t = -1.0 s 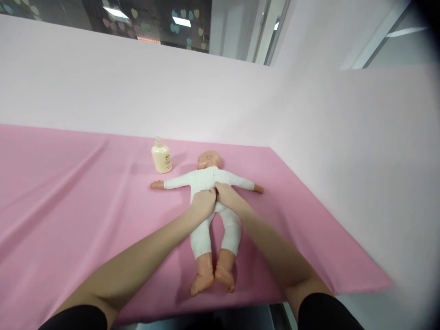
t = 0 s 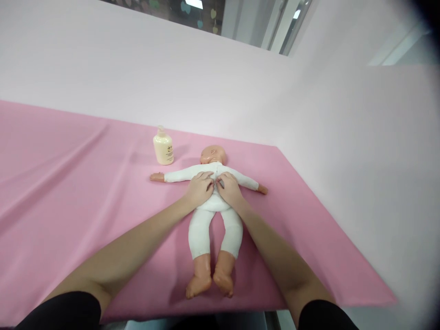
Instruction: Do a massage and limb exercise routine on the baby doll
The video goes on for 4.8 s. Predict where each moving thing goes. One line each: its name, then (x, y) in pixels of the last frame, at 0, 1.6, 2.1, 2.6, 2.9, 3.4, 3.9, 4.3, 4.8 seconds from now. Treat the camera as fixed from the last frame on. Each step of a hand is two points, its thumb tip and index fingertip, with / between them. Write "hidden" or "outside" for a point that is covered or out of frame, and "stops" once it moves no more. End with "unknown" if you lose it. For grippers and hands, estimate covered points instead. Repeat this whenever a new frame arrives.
left hand: (212, 184)/(214, 186) (214, 200)/(213, 202) unknown

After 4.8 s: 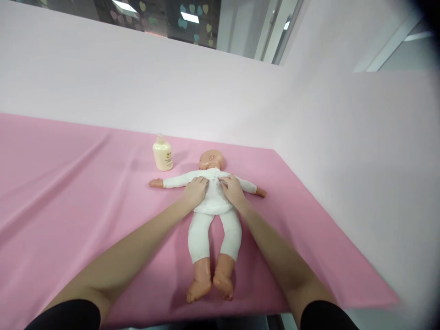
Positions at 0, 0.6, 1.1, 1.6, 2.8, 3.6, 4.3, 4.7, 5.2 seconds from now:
left hand: (205, 185)/(208, 183) (204, 185)/(207, 184) (205, 185)/(207, 177) (208, 198)/(210, 197) (220, 200)/(215, 200) (213, 195)/(212, 196) (213, 192)/(212, 191) stops
right hand: (222, 183)/(219, 179) (223, 183)/(221, 176) (223, 184)/(220, 174) (218, 198)/(214, 196) (218, 196)/(213, 197) (217, 194)/(215, 195) (218, 191)/(215, 189) (218, 189)/(215, 189) (216, 187)/(215, 182)

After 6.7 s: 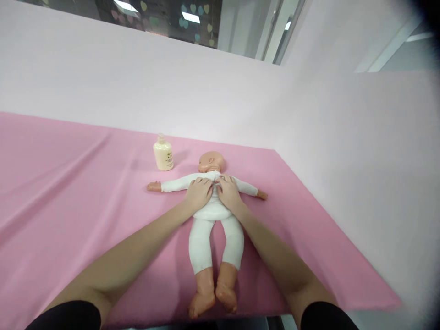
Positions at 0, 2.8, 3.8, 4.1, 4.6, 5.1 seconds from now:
left hand: (212, 188)/(212, 187) (216, 205)/(211, 203) (206, 201)/(209, 195) (207, 196)/(209, 197) (208, 189)/(208, 186) (208, 187)/(208, 178)
right hand: (219, 186)/(214, 183) (223, 195)/(217, 195) (223, 190)/(218, 188) (222, 189)/(217, 189) (221, 186)/(219, 183) (221, 185)/(220, 177)

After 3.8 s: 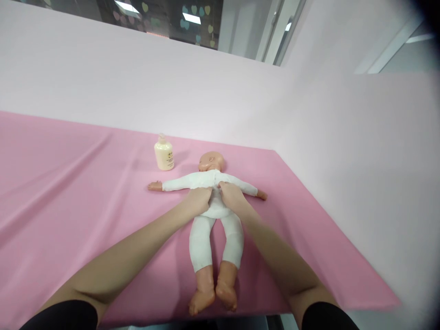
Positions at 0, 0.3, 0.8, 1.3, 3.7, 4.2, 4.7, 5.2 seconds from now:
left hand: (206, 201)/(209, 195) (207, 196)/(209, 197) (209, 189)/(208, 185) (209, 186)/(209, 178) (208, 198)/(208, 200) (201, 199)/(205, 199) (204, 194)/(207, 192) (207, 190)/(209, 189)
right hand: (223, 190)/(218, 188) (223, 189)/(217, 188) (222, 186)/(219, 183) (221, 185)/(220, 177) (226, 196)/(219, 194) (226, 194)/(220, 194) (225, 191)/(218, 187) (226, 190)/(219, 189)

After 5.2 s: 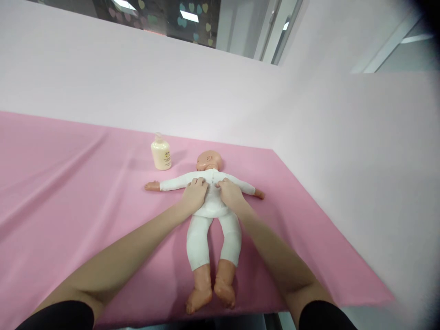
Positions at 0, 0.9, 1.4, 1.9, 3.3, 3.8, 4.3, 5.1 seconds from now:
left hand: (204, 190)/(207, 189) (209, 188)/(208, 182) (208, 187)/(208, 182) (213, 198)/(209, 196) (209, 194)/(211, 192) (210, 191)/(210, 190) stops
right hand: (223, 189)/(217, 188) (221, 184)/(217, 181) (222, 184)/(217, 181) (217, 193)/(218, 191) (213, 190)/(212, 190) (218, 186)/(213, 187) (217, 185)/(213, 181) (220, 185)/(213, 178)

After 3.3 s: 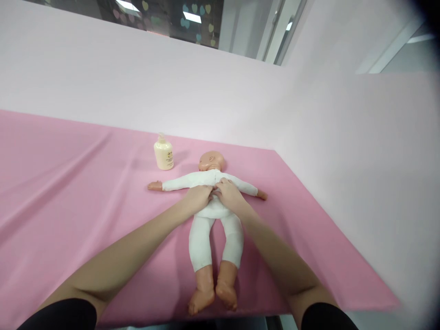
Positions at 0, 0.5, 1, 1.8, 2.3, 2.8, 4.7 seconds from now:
left hand: (211, 195)/(213, 192) (212, 192)/(212, 191) (212, 191)/(212, 187) (212, 189)/(213, 185) (212, 188)/(213, 181) (210, 186)/(211, 182) (201, 179)/(204, 179)
right hand: (215, 191)/(214, 190) (220, 186)/(215, 187) (219, 186)/(215, 181) (222, 185)/(215, 179) (221, 186)/(215, 176) (222, 185)/(217, 178) (223, 181)/(221, 179)

